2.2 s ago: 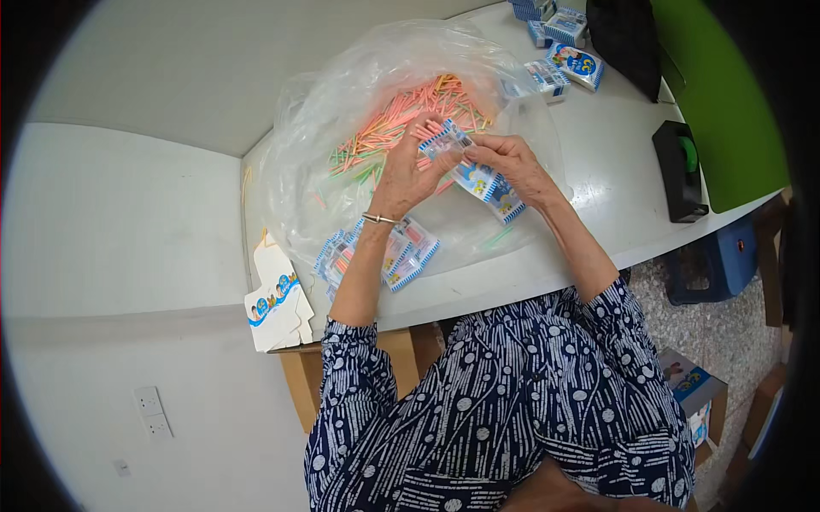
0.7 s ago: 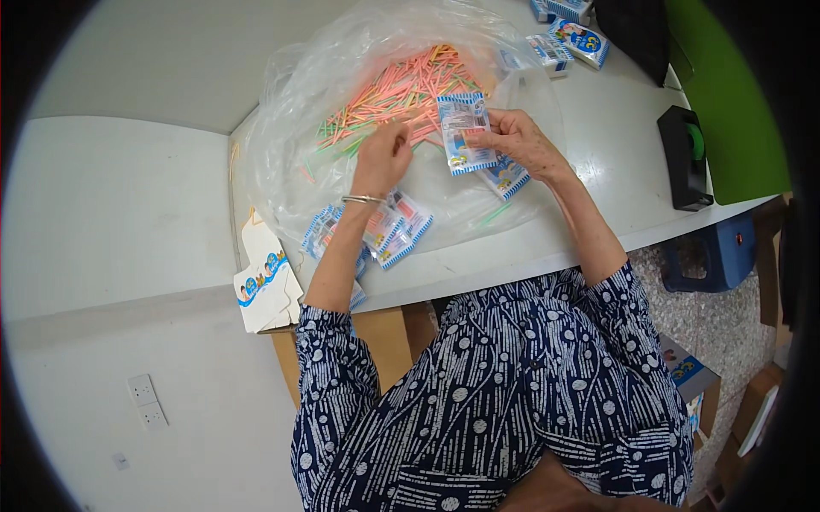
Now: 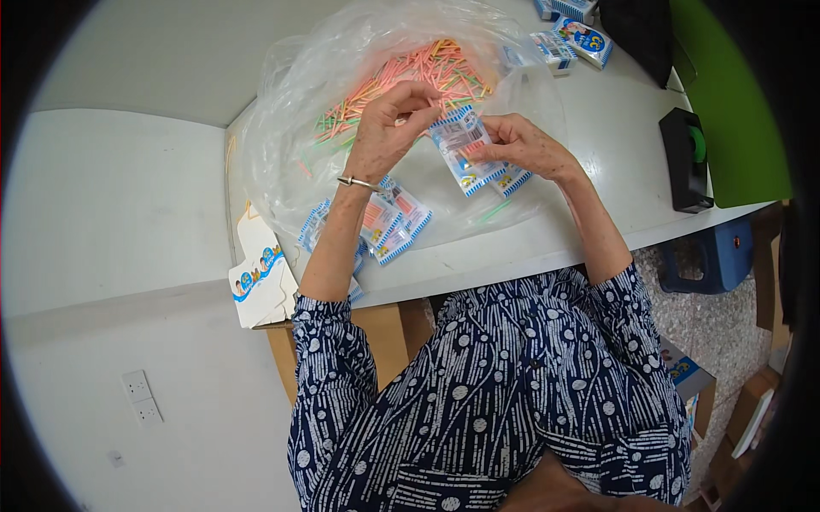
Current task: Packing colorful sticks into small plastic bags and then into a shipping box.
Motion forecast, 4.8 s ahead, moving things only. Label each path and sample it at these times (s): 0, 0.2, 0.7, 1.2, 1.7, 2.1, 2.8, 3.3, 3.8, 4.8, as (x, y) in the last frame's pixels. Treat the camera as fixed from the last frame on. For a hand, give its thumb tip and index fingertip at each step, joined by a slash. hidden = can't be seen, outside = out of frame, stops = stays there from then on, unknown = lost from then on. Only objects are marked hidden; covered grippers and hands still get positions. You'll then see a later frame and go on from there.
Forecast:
blue-striped clear packet of sticks: (466, 150) (465, 152) (461, 154) (454, 129) (443, 145) (440, 143) (421, 142) (425, 141) (426, 143) (438, 148)
left hand: (437, 113)/(439, 98) (437, 108)/(439, 101) (432, 107)/(433, 99) (448, 114)/(443, 88) (446, 125)/(445, 95) (419, 121)/(425, 102) (417, 143)/(400, 91) (422, 138)/(390, 87) (429, 152)/(408, 113) (437, 140)/(425, 100)
right hand: (470, 154)/(458, 143) (470, 156)/(458, 147) (465, 159)/(460, 157) (463, 134)/(452, 129) (451, 153)/(446, 154) (444, 145)/(449, 159) (431, 155)/(424, 154) (436, 158)/(431, 157) (434, 165)/(430, 161) (446, 163)/(443, 166)

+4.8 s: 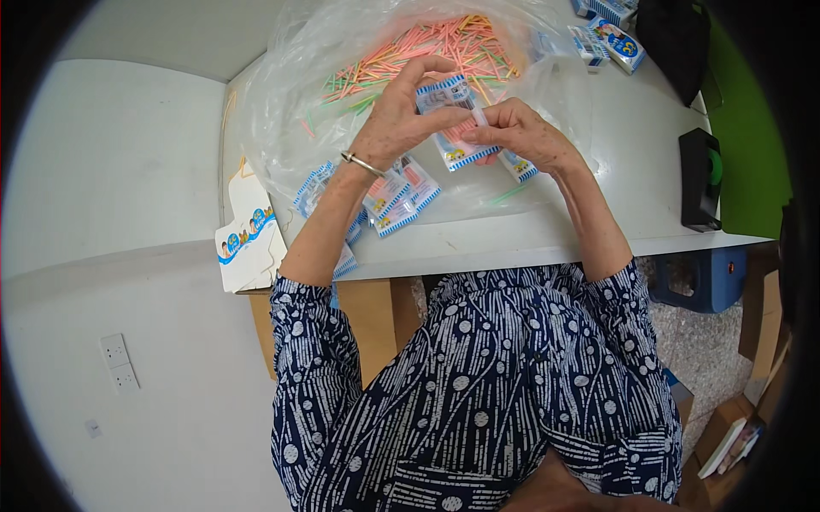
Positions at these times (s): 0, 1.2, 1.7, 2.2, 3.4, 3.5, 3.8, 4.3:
blue-striped clear packet of sticks: (457, 123) (496, 94) (486, 115) (480, 125) (392, 188) (392, 188) (390, 189) (416, 172)
stack of blue-striped packets: (401, 196) (401, 196) (401, 196) (401, 196) (401, 196) (401, 196) (392, 196) (397, 178)
pink stick: hidden hidden (419, 44) (470, 80) hidden hidden hidden hidden
left hand: (458, 115)/(451, 72) (425, 113)/(431, 106) (427, 51)/(417, 26) (466, 81)/(466, 67) (383, 202)/(362, 173) (383, 202)/(363, 173) (386, 205)/(363, 175) (415, 189)/(350, 149)
right hand: (464, 140)/(459, 142) (513, 107)/(501, 116) (501, 124)/(490, 131) (492, 137)/(483, 144) (397, 178)/(418, 160) (396, 179)/(417, 161) (387, 190)/(404, 165) (420, 167)/(427, 151)

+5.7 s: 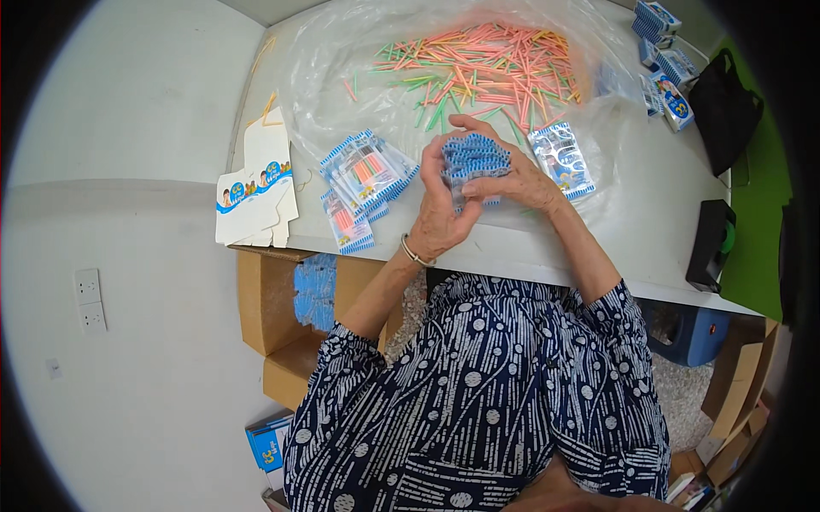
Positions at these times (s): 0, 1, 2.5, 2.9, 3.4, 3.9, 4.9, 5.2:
stack of blue-striped packets: (475, 164) (471, 171) (448, 199) (448, 210) (447, 211) (448, 211) (493, 203) (496, 209)
blue-striped clear packet of sticks: (346, 220) (346, 220) (346, 220) (350, 223) (323, 230) (418, 189) hidden hidden
left hand: (482, 199)/(432, 138) (344, 218)/(316, 208) (434, 220)/(425, 196) (345, 221)/(325, 221) (318, 233)/(310, 222) (409, 206)/(407, 190) (487, 231)/(469, 182) (492, 232)/(466, 195)
right hand: (469, 195)/(455, 133) (472, 203)/(472, 156) (454, 229)/(449, 157) (456, 242)/(443, 183) (455, 242)/(443, 190) (458, 246)/(442, 181) (483, 237)/(471, 184) (499, 253)/(482, 146)

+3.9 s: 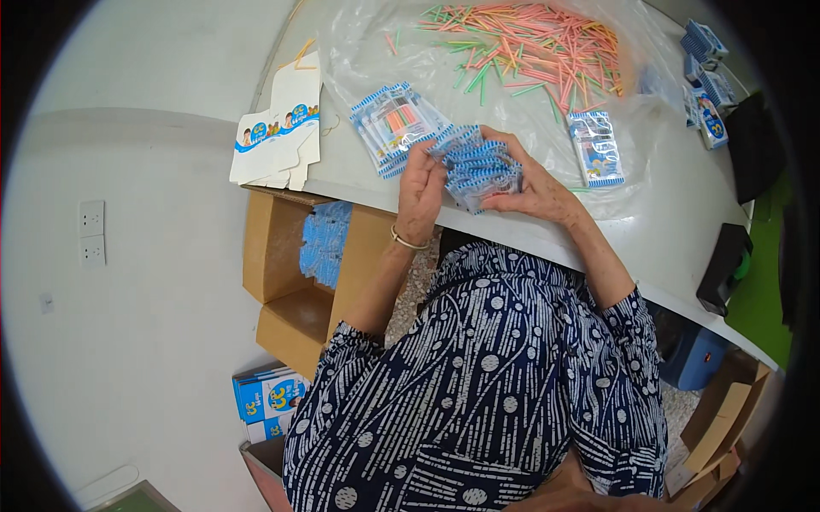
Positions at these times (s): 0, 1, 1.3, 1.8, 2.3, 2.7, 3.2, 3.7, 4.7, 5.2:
stack of blue-striped packets: (480, 173) (529, 172) (534, 175) (310, 267) (371, 278) (395, 283) (398, 278) hidden hidden hidden
small bunch of blue-striped packets: hidden hidden hidden hidden hidden hidden hidden hidden (482, 104) (449, 105)
left hand: (440, 162)/(440, 146) (516, 200)/(506, 148) (524, 200)/(504, 157) (315, 269)/(297, 256) (367, 284)/(356, 262) (391, 285)/(382, 272) (407, 289)/(387, 274) (372, 276)/(350, 264) (480, 109)/(452, 79) (443, 106)/(419, 79)
right hand: (485, 210)/(477, 143) (510, 207)/(505, 153) (526, 224)/(523, 116) (570, 165)/(557, 71) (605, 133)/(595, 66) (614, 119)/(608, 65) (610, 113)/(605, 65) (608, 107)/(599, 57) (493, 143)/(505, 97) (494, 152)/(504, 95)

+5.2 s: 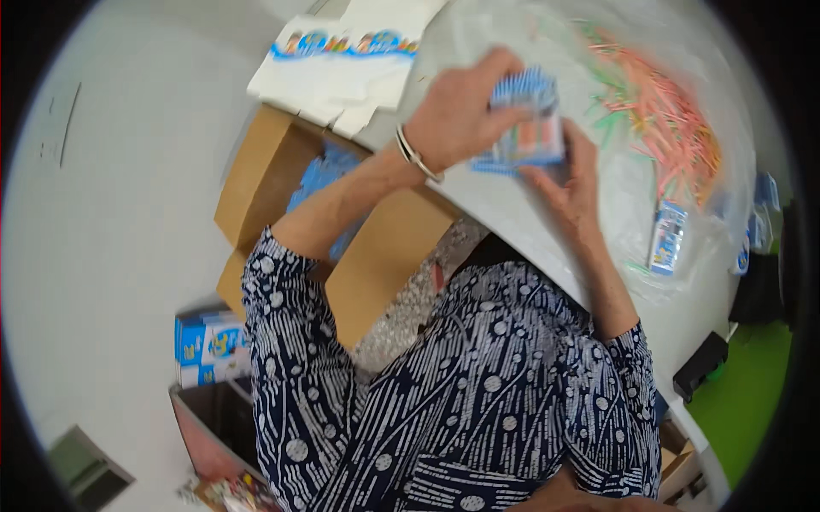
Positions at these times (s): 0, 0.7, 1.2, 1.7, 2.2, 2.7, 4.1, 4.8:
stack of blue-striped packets: (515, 138) (515, 138) (515, 138) (530, 128) (530, 130) (537, 113) (534, 121) (562, 165)
small bunch of blue-striped packets: (528, 118) (378, 219) (381, 220) hidden hidden hidden hidden hidden
left hand: (521, 116)/(509, 77) (372, 222)/(362, 206) (388, 229)/(387, 218) (475, 126)/(455, 116) (513, 132)/(485, 88) (512, 108)/(504, 86) (510, 105)/(502, 99) (540, 191)/(532, 133)
right hand: (529, 168)/(562, 121) (585, 166)/(608, 133) (585, 166)/(609, 132) (555, 143)/(584, 116) (546, 138)/(572, 111) (568, 141)/(586, 114) (533, 118)/(559, 101) (546, 204)/(582, 138)

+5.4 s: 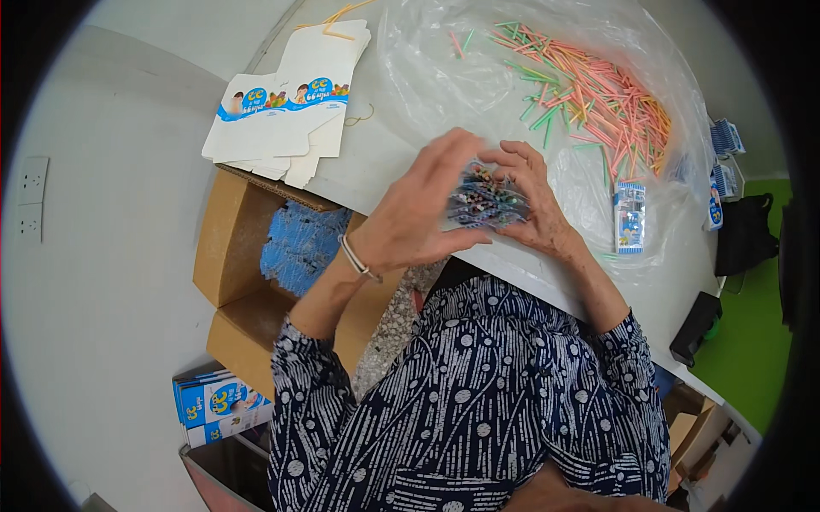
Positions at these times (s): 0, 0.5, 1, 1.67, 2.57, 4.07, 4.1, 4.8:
stack of blue-striped packets: (487, 198) (509, 214) (249, 287) (279, 296) (278, 267) (327, 252) (328, 252) (350, 249)
left hand: (479, 230)/(470, 136) (475, 233)/(483, 189) (262, 289)/(242, 275) (278, 298)/(263, 301) (276, 267)/(259, 265) (334, 249)/(321, 235) (336, 250)/(324, 235) (352, 254)/(346, 237)
right hand: (490, 226)/(488, 172) (484, 232)/(477, 181) (326, 265)/(301, 234) (360, 257)/(332, 236) (375, 269)/(351, 262) (377, 272)/(364, 268) (377, 273)/(365, 269) (371, 266)/(360, 262)

